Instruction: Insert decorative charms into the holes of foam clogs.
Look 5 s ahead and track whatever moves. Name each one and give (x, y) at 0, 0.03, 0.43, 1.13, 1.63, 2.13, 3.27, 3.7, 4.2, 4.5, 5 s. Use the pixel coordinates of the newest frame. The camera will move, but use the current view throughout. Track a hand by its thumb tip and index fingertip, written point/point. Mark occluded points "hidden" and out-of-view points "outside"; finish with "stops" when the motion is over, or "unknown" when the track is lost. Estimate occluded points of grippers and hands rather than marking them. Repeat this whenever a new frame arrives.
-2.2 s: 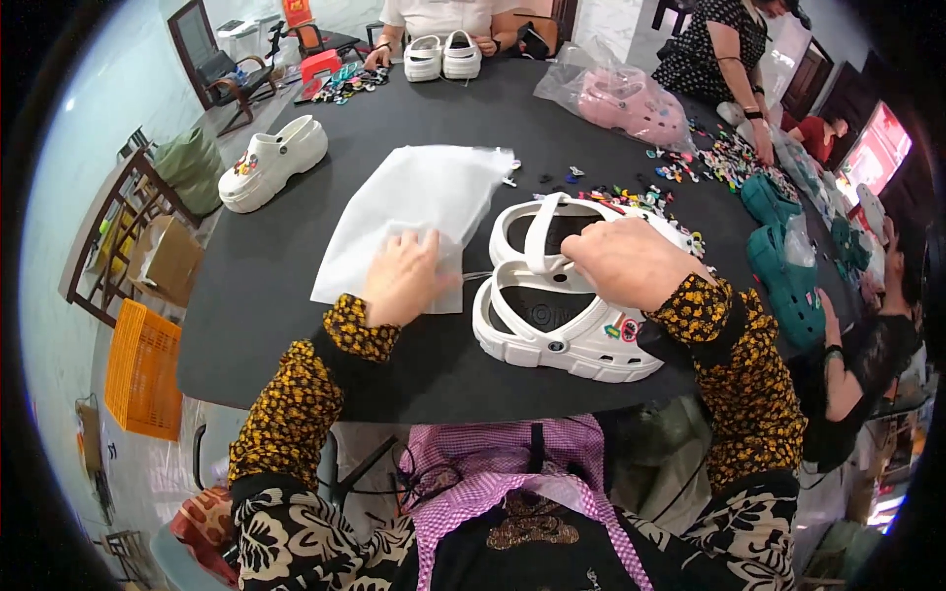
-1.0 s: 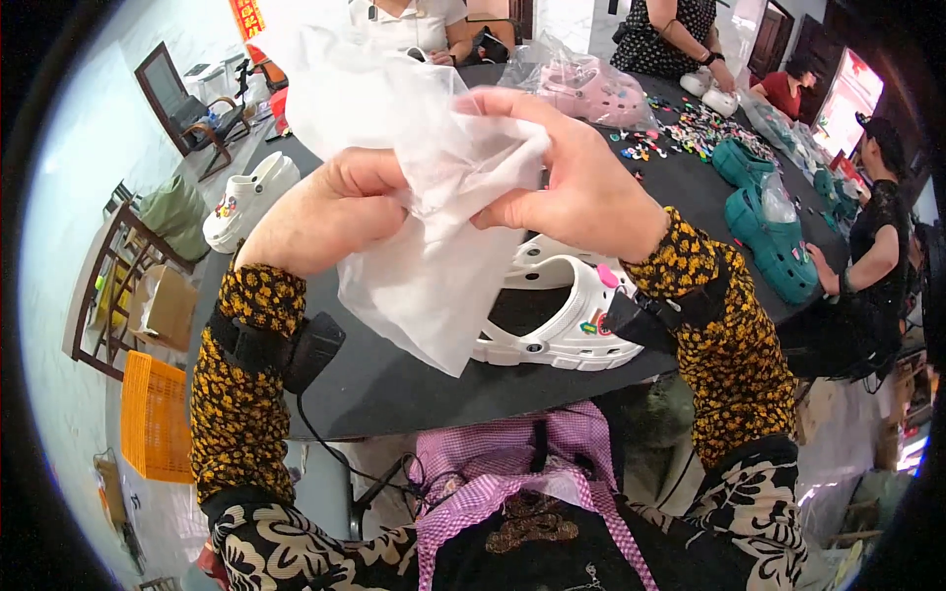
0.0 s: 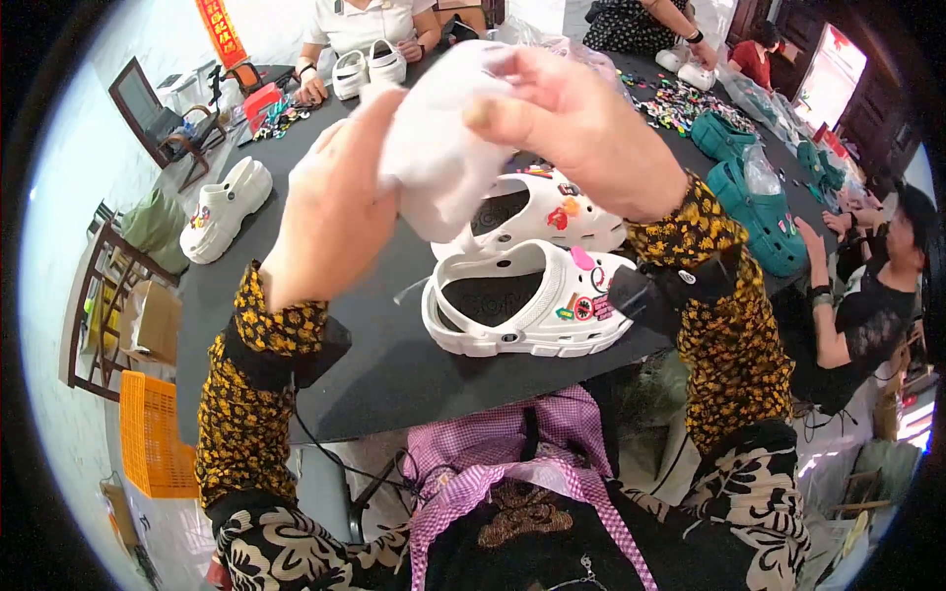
white wrapping sheet: (443, 140) (428, 136) (456, 277) (472, 275) (501, 271) (514, 286) (470, 278) (492, 259) (703, 106) hidden hidden
pair of white clogs with charms: (529, 269) (529, 269) (529, 269) (549, 262) (539, 264) (537, 262) (533, 275) (542, 263) (719, 136) (719, 187) (719, 187)
left hand: (382, 173)/(395, 89) (380, 168)/(391, 97) (458, 269)/(479, 243) (456, 295)/(472, 235) (460, 307)/(487, 291) (505, 271)/(520, 247) (364, 275)/(370, 254) (323, 253)/(335, 251) (332, 254)/(342, 252) (344, 261)/(353, 262) (349, 257)/(354, 259)
right hand: (477, 115)/(458, 88) (487, 112)/(473, 79) (515, 257)/(489, 145) (509, 256)/(485, 222) (575, 298)/(568, 248) (569, 305)/(565, 248) (557, 299)/(519, 263) (579, 299)/(566, 260) (745, 147)/(742, 122) (774, 227)/(776, 222) (693, 500)/(693, 494)

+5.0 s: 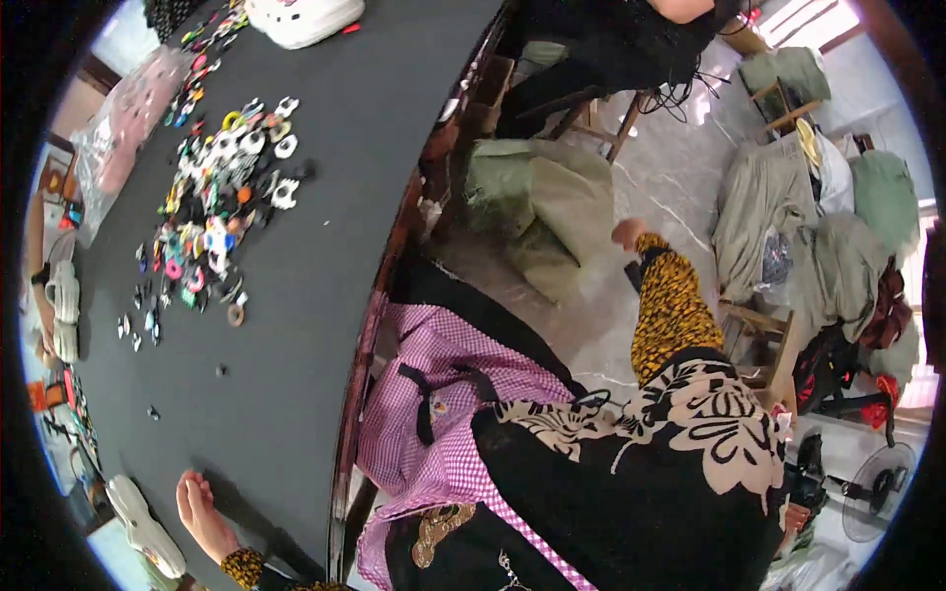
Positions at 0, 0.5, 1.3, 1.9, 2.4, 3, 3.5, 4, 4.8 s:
green woven sack: (544, 207) (535, 213) (546, 199) (544, 251) (599, 251) (611, 213) (565, 225) (548, 221) (573, 202)
left hand: (184, 478)/(188, 468) (235, 480)/(223, 469) (422, 376)/(430, 356) (515, 287)/(525, 267) (558, 238)/(560, 246) (591, 163)/(598, 182) (557, 136)/(591, 152) (534, 135)/(578, 159) (485, 238)/(503, 250)
right hand: (629, 247)/(623, 242) (548, 274)/(550, 268) (549, 241)/(545, 242) (610, 352)/(588, 350) (674, 202)/(669, 198) (692, 111)/(678, 104) (646, 166)/(638, 163) (542, 271)/(543, 267) (531, 284)/(529, 280)

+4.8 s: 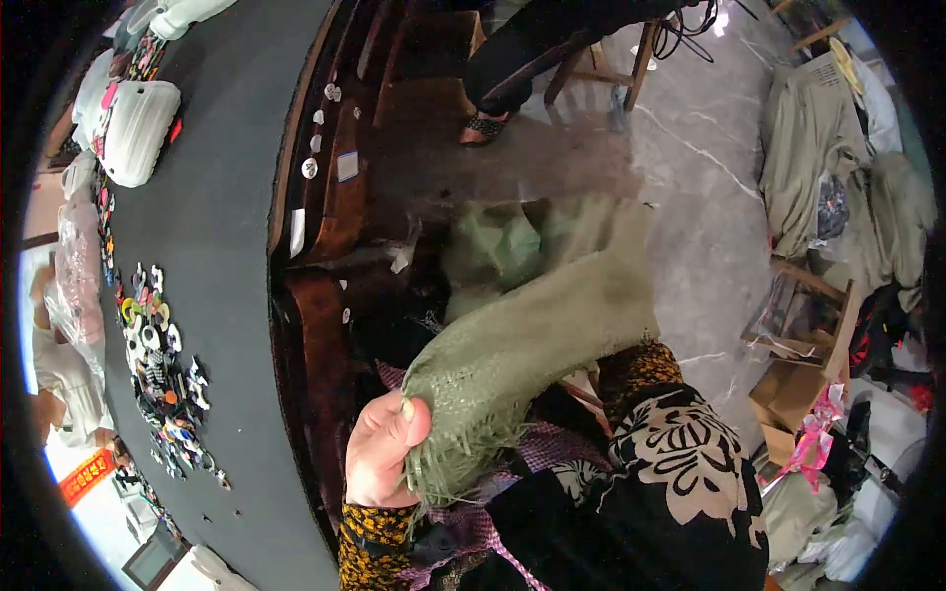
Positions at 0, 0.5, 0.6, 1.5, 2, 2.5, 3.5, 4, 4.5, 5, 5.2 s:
green woven sack: (532, 325) (562, 309) (564, 297) (495, 279) (518, 287) (505, 248) (468, 234) (494, 228) (506, 206) (518, 186) (485, 226)
bagged pair of white clogs: hidden hidden hidden hidden (599, 246) (621, 228) (595, 273) (673, 156) hidden (108, 81) (106, 97)
pair of beige clogs: hidden hidden hidden hidden (614, 315) (649, 352) (635, 443) (652, 469) hidden hidden (112, 497)
clear plastic bag with white backing: hidden hidden hidden hidden (614, 315) (649, 352) (635, 443) (654, 466) hidden hidden (96, 495)
left hand: (406, 405)/(453, 375) (442, 458)/(466, 443) (452, 463)/(475, 450) (385, 323)/(406, 301) (415, 281)/(387, 253) (437, 288)/(437, 273) (409, 288)/(413, 283) (439, 316)/(440, 317) (481, 273)/(484, 274) (473, 310)/(479, 308) (461, 341)/(458, 331)
right hand: (558, 276)/(556, 270) (558, 271)/(556, 267) (556, 269)/(553, 265) (557, 277)/(553, 274) (648, 300)/(630, 303) (795, 301)/(773, 311) (825, 402)/(806, 421) unknown

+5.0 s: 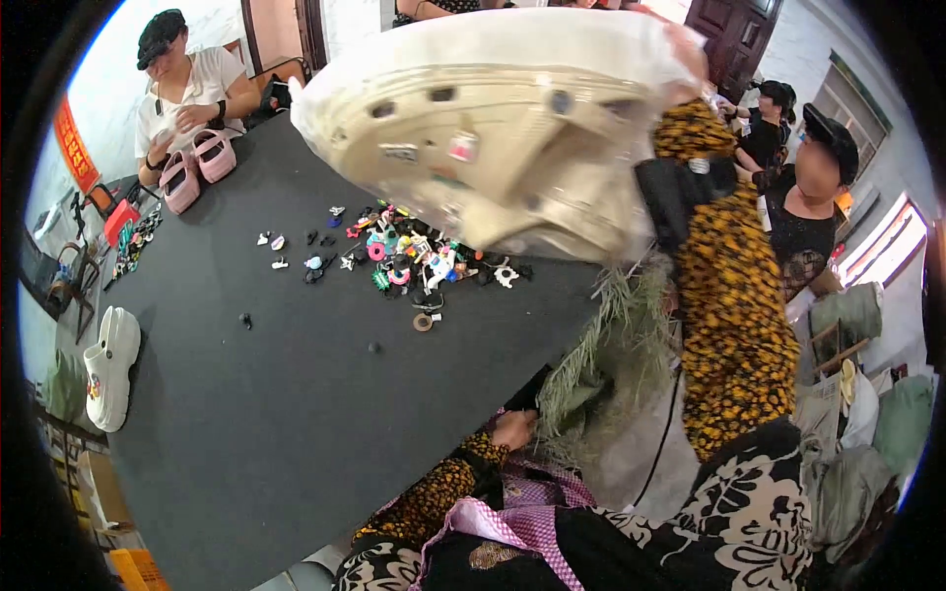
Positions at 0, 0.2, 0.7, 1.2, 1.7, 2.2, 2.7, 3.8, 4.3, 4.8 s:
green woven sack: (606, 362) (589, 365) (592, 390) (579, 386) (577, 380) (569, 408) (564, 429) (669, 425) (669, 428) (611, 404)
bagged pair of white clogs: (617, 163) (589, 149) (533, 144) stops
pair of beige clogs: (488, 155) (420, 182) (393, 282) stops
clear plastic bag with white backing: (488, 126) (420, 158) (395, 282) stops
left hand: (527, 420)/(526, 424) (522, 424)/(519, 419) (516, 433)/(507, 429) (526, 434)/(519, 406) (531, 410)/(521, 405) (531, 434)/(549, 412) (532, 396)/(537, 396) (694, 464)/(703, 459) (695, 439)/(680, 423) (606, 381)/(602, 373)
right hand: (647, 39)/(616, 8) (556, 102)/(539, 79) (666, 309)/(665, 289) (655, 365)/(679, 350) (602, 383)/(595, 386) (563, 449)/(561, 441) (625, 507)/(629, 507) (575, 461)/(569, 455) (554, 424)/(546, 419) (612, 457)/(605, 452)

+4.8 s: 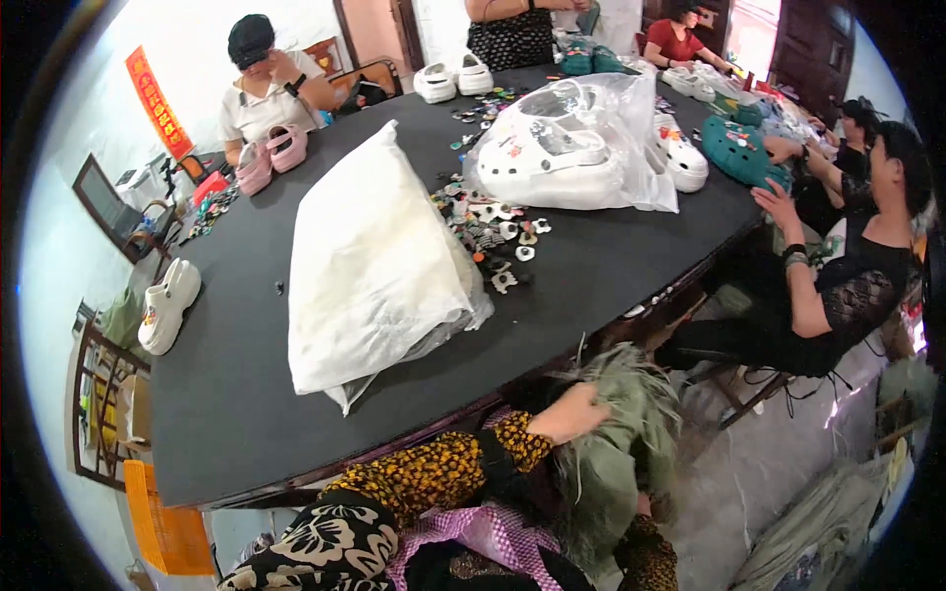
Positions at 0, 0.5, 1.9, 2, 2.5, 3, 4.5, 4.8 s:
green woven sack: (621, 443) (638, 460) (576, 435) stops
pair of beige clogs: (377, 266) (377, 266) (381, 253) (375, 249) (311, 275) (250, 248) (227, 277) (235, 280)
clear plastic bag with white backing: (377, 266) (377, 266) (377, 244) (372, 241) (300, 260) (243, 251) (223, 274) (239, 287)
bagged pair of blue clogs: hidden (734, 478) (581, 158) (583, 162) (588, 153) (600, 162) stops
left hand: (615, 416)/(618, 407) (592, 435)/(567, 427) (352, 343)/(357, 282) (324, 326)/(343, 287) (214, 250)/(225, 246) (208, 291)/(222, 280) (219, 295)/(237, 254) (202, 306)/(223, 295)
right hand: (627, 502)/(624, 495) (773, 495)/(772, 484) (492, 205)/(481, 171) (496, 204)/(484, 170) (544, 169)/(528, 148) (585, 144)/(571, 121) (344, 274)/(324, 247) (391, 236)/(387, 215)

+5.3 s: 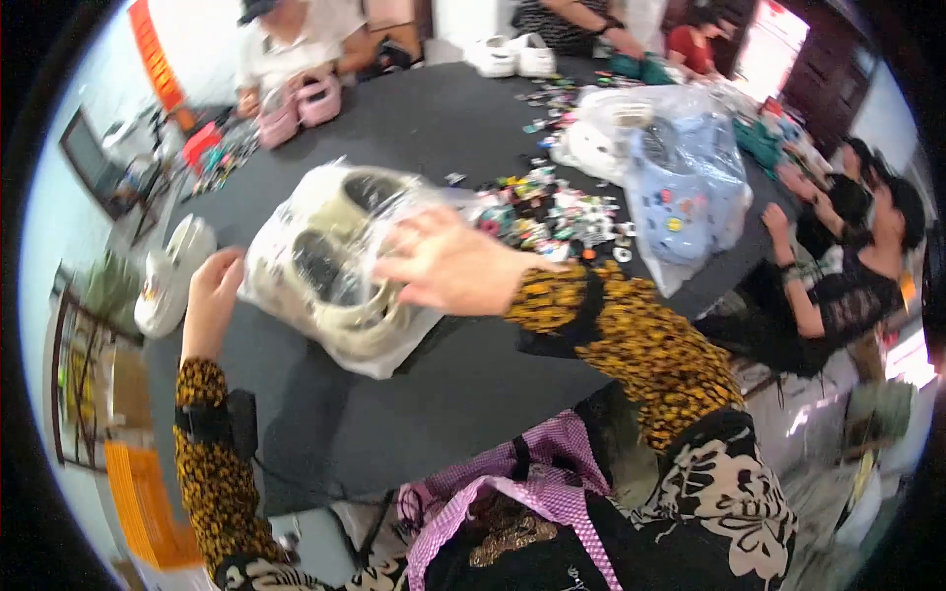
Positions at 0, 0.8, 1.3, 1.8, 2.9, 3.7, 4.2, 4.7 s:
pair of beige clogs: (347, 263) (364, 279) (432, 324) (495, 331) (490, 332) (555, 327) (633, 363) (560, 223)
clear plastic bag with white backing: (352, 266) (370, 274) (432, 313) (469, 324) (364, 312) (361, 270) (304, 284) (346, 297)
left hand: (237, 264)/(241, 255) (249, 275)/(257, 293) (308, 265)/(320, 292) (325, 271)/(337, 276) (242, 248)/(243, 251) (327, 349)/(340, 313) (220, 307)/(223, 285) (278, 361)/(249, 281)
right hand: (403, 297)/(374, 268) (385, 301)/(382, 273) (476, 277)/(493, 292) (546, 279)/(545, 289) (621, 231)/(597, 266) (563, 241)/(565, 274) (667, 235)/(630, 283) (652, 149)/(597, 187)

